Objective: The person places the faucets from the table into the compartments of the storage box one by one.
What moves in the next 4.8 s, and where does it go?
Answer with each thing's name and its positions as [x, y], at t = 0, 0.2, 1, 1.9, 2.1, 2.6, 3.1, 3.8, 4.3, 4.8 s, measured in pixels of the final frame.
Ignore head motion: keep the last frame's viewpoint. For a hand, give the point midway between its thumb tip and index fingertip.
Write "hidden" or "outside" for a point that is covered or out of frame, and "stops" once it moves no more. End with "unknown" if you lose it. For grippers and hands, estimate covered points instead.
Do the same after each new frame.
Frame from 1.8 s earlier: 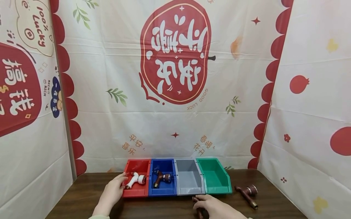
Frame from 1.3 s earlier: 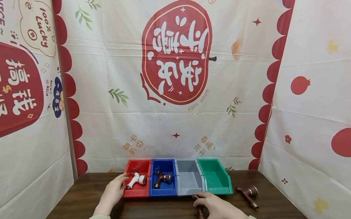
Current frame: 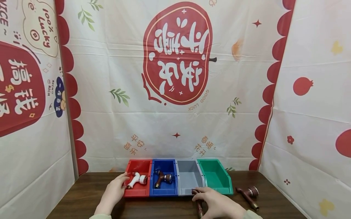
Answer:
brown faucet: [199, 203] [199, 202] [198, 197] [197, 192] [197, 191] [195, 187] [194, 185] [193, 180] stops
right hand: [200, 210] [200, 209] [199, 205] [198, 199] [198, 198] [197, 195] [196, 190] [195, 185] stops

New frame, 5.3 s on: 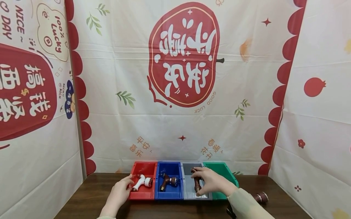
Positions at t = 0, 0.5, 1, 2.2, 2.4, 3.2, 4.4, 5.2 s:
brown faucet: [197, 181] [196, 179] [196, 178] [195, 176] stops
right hand: [199, 186] [198, 183] [197, 181] [196, 180] stops

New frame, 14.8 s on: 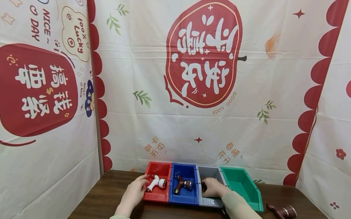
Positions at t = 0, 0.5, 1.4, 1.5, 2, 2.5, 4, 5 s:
right hand: [207, 191] [207, 191] [207, 189] [208, 188] [208, 184] [216, 180] [254, 190] [282, 214]

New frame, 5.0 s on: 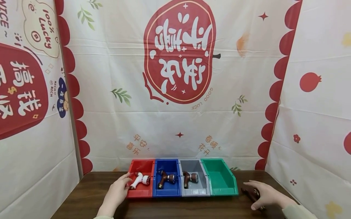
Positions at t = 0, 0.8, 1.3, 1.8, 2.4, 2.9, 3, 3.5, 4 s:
right hand: [254, 195] [256, 201] stops

